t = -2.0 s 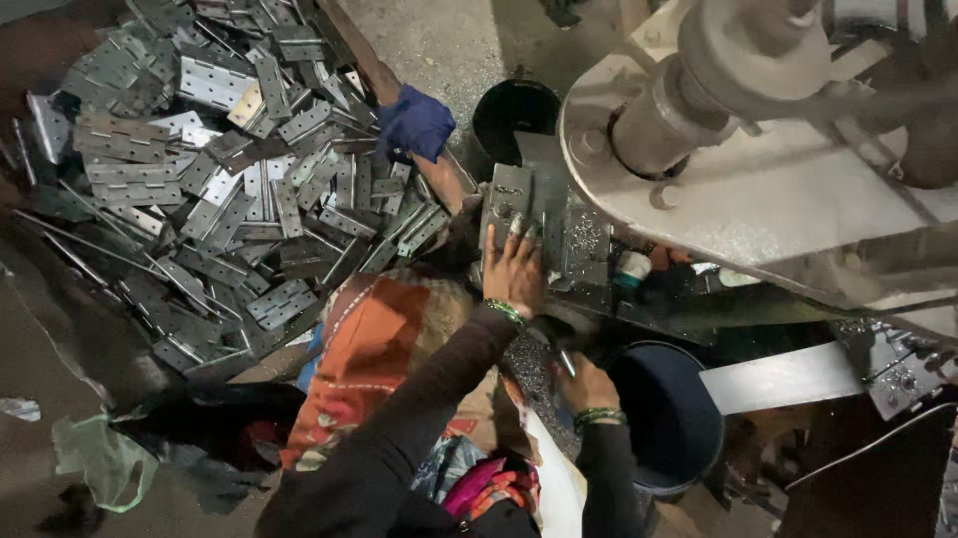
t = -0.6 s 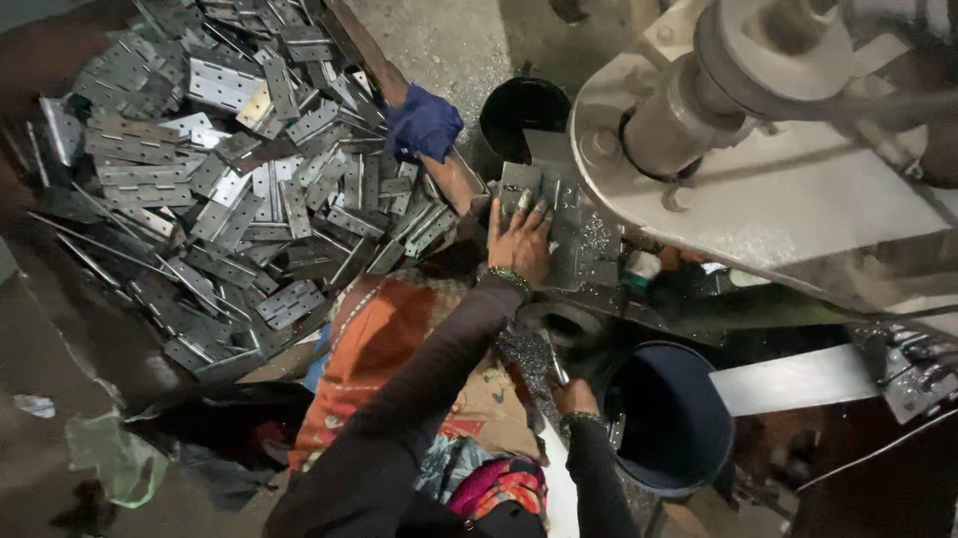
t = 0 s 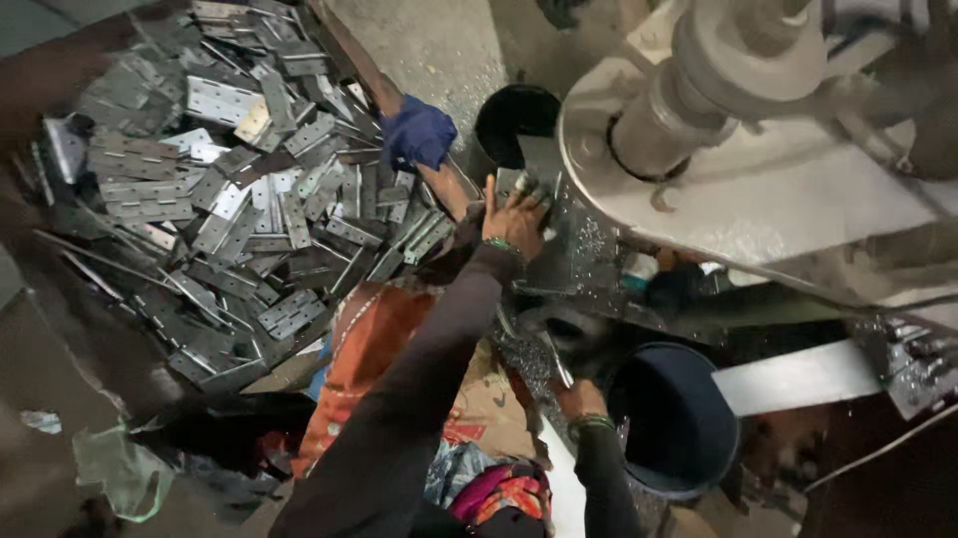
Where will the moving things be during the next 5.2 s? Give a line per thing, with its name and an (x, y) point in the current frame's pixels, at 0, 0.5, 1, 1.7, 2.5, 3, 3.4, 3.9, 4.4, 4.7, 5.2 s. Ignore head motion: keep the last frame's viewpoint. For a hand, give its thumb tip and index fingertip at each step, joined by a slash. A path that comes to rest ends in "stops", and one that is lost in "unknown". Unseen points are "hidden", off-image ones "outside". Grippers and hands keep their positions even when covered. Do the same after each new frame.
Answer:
metal machine lever handle: (563, 371) (573, 360) (572, 357) (565, 373) (563, 368) (561, 368) (561, 368) (573, 365) (580, 361) (586, 363) (595, 366)
steel hinge: hidden hidden (568, 262) (555, 245) (551, 236) (549, 220) (554, 206) (555, 206) (560, 182) hidden hidden
left hand: (547, 231)/(545, 197) (532, 297)/(546, 281) (566, 276)/(562, 262) (547, 260)/(548, 236) (544, 265)/(544, 238) (543, 256)/(539, 231) (546, 237)/(544, 209) (549, 244)/(550, 216) (550, 233)/(550, 206) (523, 266)/(526, 245) (373, 200)/(353, 178)
right hand: (551, 379)/(569, 388) (562, 367)/(580, 368) (565, 377)/(582, 359) (555, 373)/(572, 384) (553, 382)/(569, 384) (543, 372)/(563, 386) (553, 378)/(572, 390) (564, 377)/(582, 381) (568, 370)/(585, 372) (571, 370)/(586, 366) (577, 373)/(594, 372)

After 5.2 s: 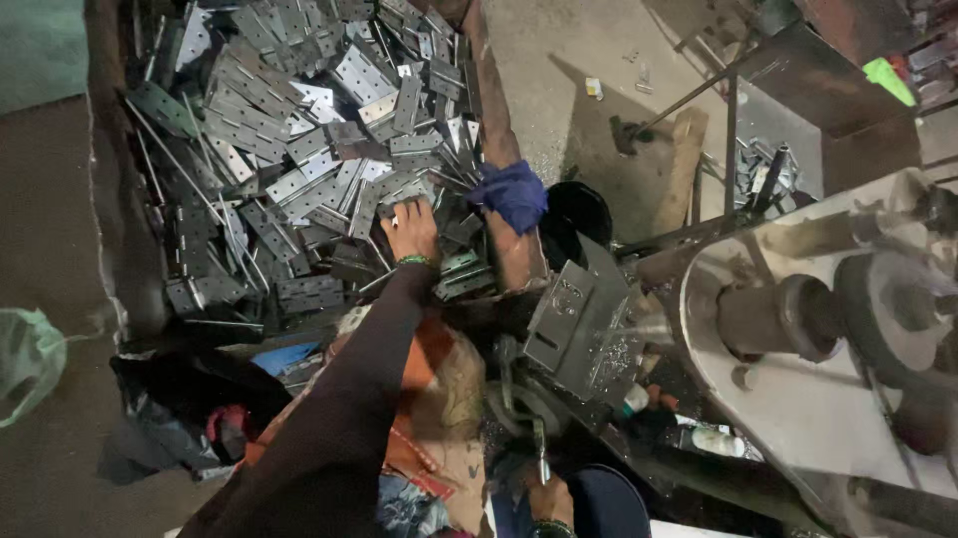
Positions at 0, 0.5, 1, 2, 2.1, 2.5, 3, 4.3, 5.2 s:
metal machine lever handle: (543, 466) (537, 458) (526, 458) (515, 453) (515, 451) (516, 451) (527, 460) (532, 455) (508, 457)
steel hinge: (410, 197) (402, 216) (560, 353) (557, 380) (566, 353) (547, 389) (570, 364) (566, 347) (574, 333)
left hand: (428, 224)/(423, 196) (418, 215)/(393, 195) (543, 363)/(532, 344) (532, 403)/(560, 387) (548, 380)/(570, 363) (526, 428)/(554, 405) (542, 385)/(557, 349) (547, 368)/(560, 348) (557, 361)/(563, 339)
right hand: (526, 466)/(539, 471) (521, 460)/(534, 467) (513, 461)/(526, 471) (503, 456)/(516, 465) (502, 457)/(516, 466) (502, 460)/(516, 468) (517, 461)/(524, 465) (523, 467)/(533, 480) (493, 457)/(503, 478)

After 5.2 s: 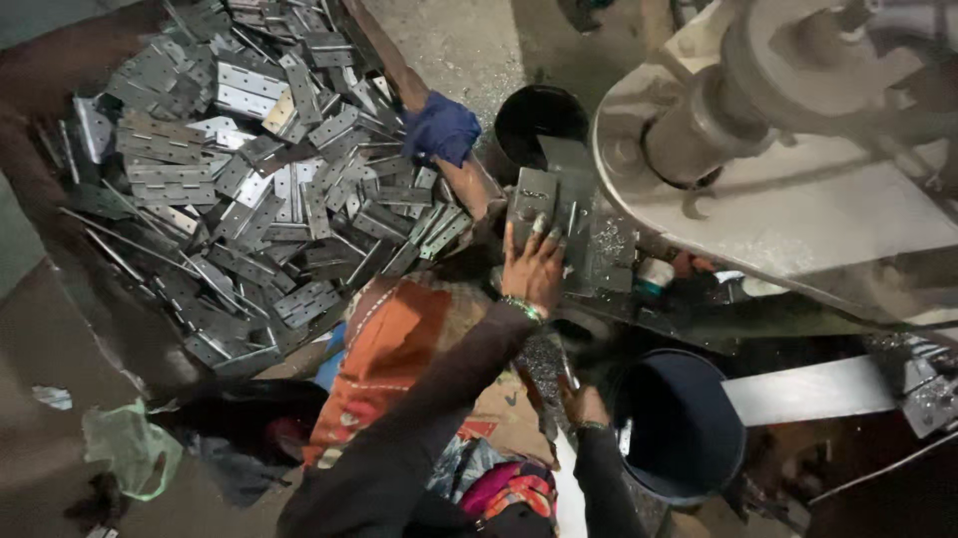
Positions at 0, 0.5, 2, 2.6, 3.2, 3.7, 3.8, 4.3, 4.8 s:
metal machine lever handle: (570, 375) (571, 376) (577, 358) (585, 357) (583, 374) stops
steel hinge: (569, 235) (569, 215) hidden hidden hidden hidden hidden hidden hidden
steel hinge: hidden hidden hidden (563, 263) (568, 255) (566, 250) (566, 243) (567, 235) (569, 223)
left hand: (563, 268)/(562, 245) (563, 260)/(556, 242) (559, 258)/(557, 219) (556, 279)/(558, 253) (553, 280)/(560, 247) (557, 285)/(557, 247) (554, 274)/(560, 240) stops
right hand: (555, 380)/(574, 395) (554, 380)/(573, 394) (565, 370)/(584, 372) (576, 368)/(594, 373) (575, 382)/(585, 381) (562, 379)/(579, 387) (573, 381)/(583, 381) (566, 378)/(580, 383) (566, 377)/(587, 389)

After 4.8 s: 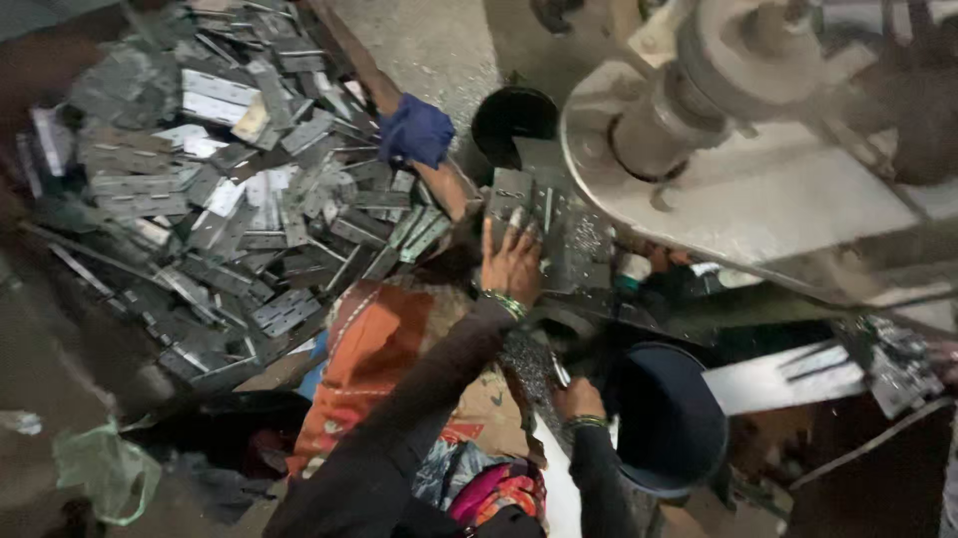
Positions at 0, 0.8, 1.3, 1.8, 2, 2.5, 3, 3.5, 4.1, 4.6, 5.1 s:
steel hinge: (546, 223) (546, 221) (546, 219) (543, 219) (543, 222) (542, 219) (540, 216) (542, 206) (544, 205) (548, 203) (543, 212)
left hand: (536, 264)/(538, 236) (541, 261)/(534, 237) (538, 259)/(535, 241) (535, 257)/(536, 228) (541, 255)/(536, 235) (542, 257)/(534, 251) (541, 249)/(534, 232) (534, 244)/(539, 226) (534, 253)/(532, 237) (536, 248)/(539, 222) (534, 256)/(540, 232)
right hand: (551, 375)/(572, 386) (558, 378)/(574, 376) (555, 374)/(575, 376) (547, 378)/(564, 385) (556, 379)/(574, 385) (553, 376)/(573, 380) (538, 378)/(555, 388) (543, 379)/(565, 389) (550, 377)/(567, 381) (541, 380)/(553, 381) (559, 378)/(577, 376)

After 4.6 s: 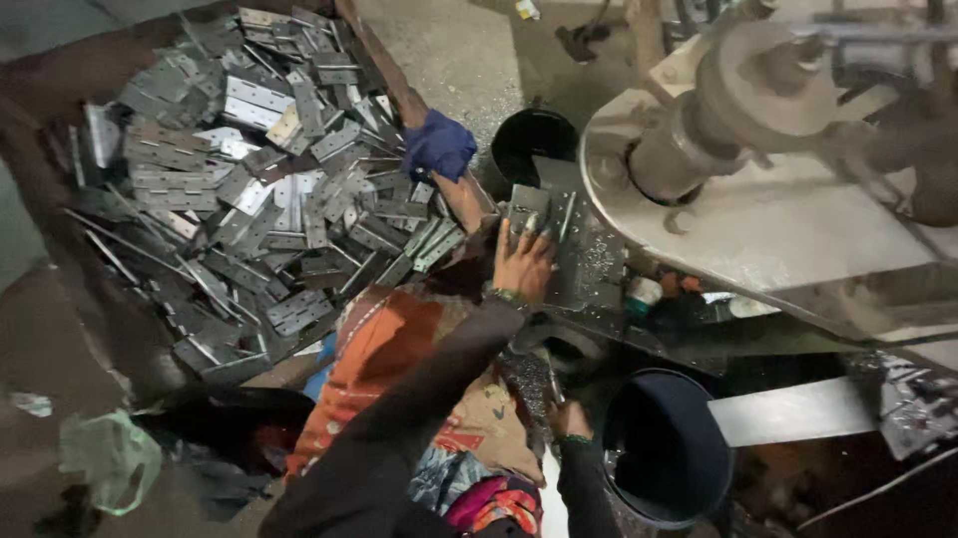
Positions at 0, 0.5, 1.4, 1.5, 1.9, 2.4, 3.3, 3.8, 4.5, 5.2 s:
metal machine lever handle: (557, 390) (579, 390) (579, 402) (577, 401) (568, 395) (567, 388) (563, 387) (563, 388) (563, 388) (570, 392)
steel hinge: hidden hidden (401, 193) (402, 200) (417, 204) (521, 254) (536, 283) (543, 286) (550, 280) (559, 272)
left hand: (550, 267)/(554, 241) (547, 274)/(555, 251) (422, 207)/(423, 182) (419, 214)/(421, 191) (417, 245)/(429, 221) (531, 290)/(542, 267) (538, 283)/(527, 250) (539, 277)/(545, 257) (533, 270)/(516, 257) (552, 289)/(553, 266)
right hand: (547, 400)/(560, 402) (565, 399)/(584, 399) (566, 404)/(586, 408) (565, 403)/(584, 410) (555, 398)/(573, 411) (557, 394)/(572, 398) (553, 392)/(569, 401) (554, 392)/(569, 401) (553, 394)/(568, 401) (560, 397)/(579, 403)

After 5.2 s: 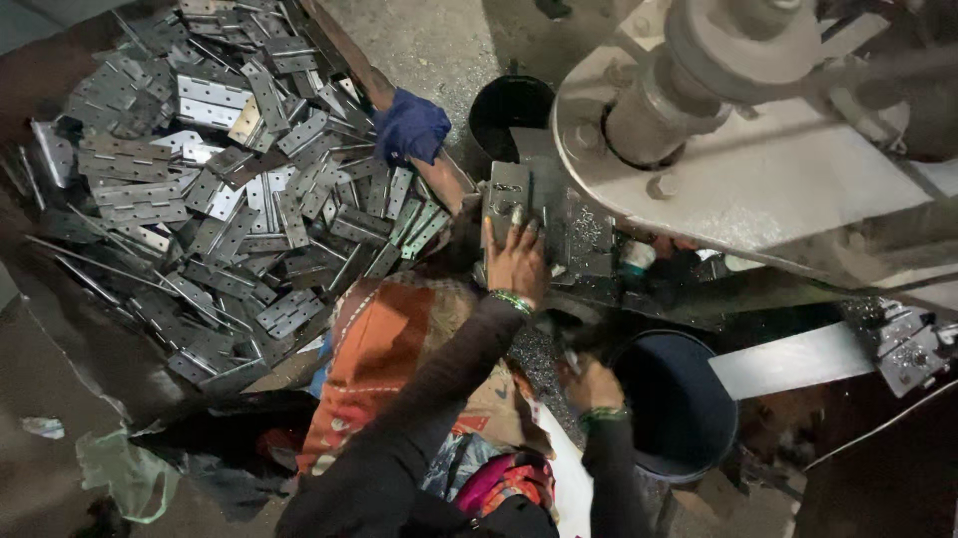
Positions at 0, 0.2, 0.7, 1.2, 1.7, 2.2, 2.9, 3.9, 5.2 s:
steel hinge: (548, 242) (545, 239) (548, 218) (545, 208) (545, 208) (545, 196) hidden hidden hidden
left hand: (542, 261)/(541, 237) (539, 268)/(538, 233) (542, 250)/(542, 225) (545, 243)/(543, 213) (537, 241)/(542, 214) (544, 228)/(544, 200) (541, 292)/(538, 255) (553, 271)/(543, 230) (542, 276)/(541, 252)

